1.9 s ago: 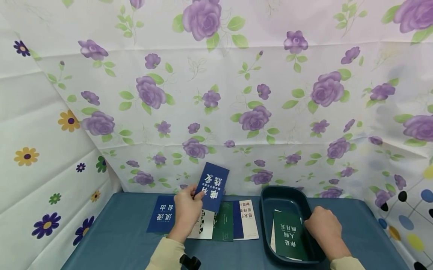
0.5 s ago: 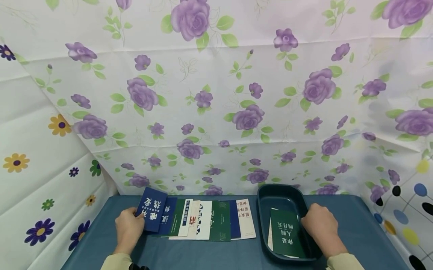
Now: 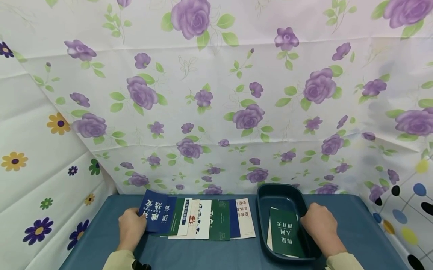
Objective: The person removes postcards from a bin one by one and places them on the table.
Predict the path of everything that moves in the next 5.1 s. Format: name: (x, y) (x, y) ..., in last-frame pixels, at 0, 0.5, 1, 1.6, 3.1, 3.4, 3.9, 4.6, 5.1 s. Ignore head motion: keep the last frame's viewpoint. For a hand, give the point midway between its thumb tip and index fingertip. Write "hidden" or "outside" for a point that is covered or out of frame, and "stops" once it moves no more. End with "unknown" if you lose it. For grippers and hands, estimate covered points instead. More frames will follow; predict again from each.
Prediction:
left hand: (141, 213) (142, 219) (142, 220) (141, 216) (249, 195) (269, 204) (280, 218) (283, 232) (281, 231)

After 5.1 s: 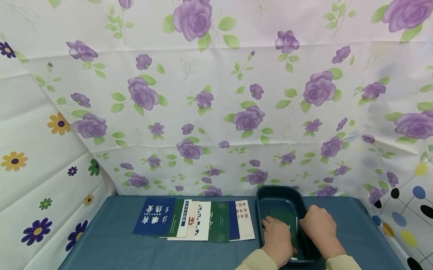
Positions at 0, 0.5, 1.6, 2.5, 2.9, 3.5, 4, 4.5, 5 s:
green postcard with white text: (287, 227) (288, 227) (289, 225) (282, 220) (263, 205) (210, 186) (173, 189) (147, 195) (142, 205)
left hand: (280, 233) (279, 230) (276, 223) (270, 214) (251, 199) (199, 184) (161, 187) (135, 194) (129, 204)

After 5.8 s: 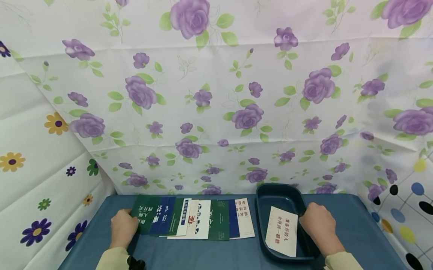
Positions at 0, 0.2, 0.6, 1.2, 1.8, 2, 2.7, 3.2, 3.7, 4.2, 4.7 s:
white postcard with red text: (281, 232) (281, 232) (281, 232) (281, 232) (281, 232) (281, 232) (281, 232) (287, 226) (288, 227) stops
left hand: (132, 214) (133, 218) (133, 220) (161, 189) (232, 188) (255, 197) (277, 219) (280, 231) (278, 233) (274, 218) (279, 224)

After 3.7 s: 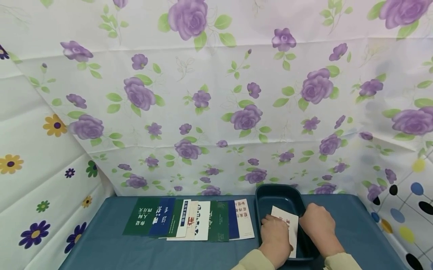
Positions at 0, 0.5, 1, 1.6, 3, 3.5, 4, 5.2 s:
white postcard with red text: (287, 228) (288, 228) (289, 229) (261, 204) (133, 202) (129, 211) (131, 214) (132, 215)
left hand: (278, 234) (273, 219) (279, 224) (249, 200) (121, 200) (117, 209) (119, 212) unknown

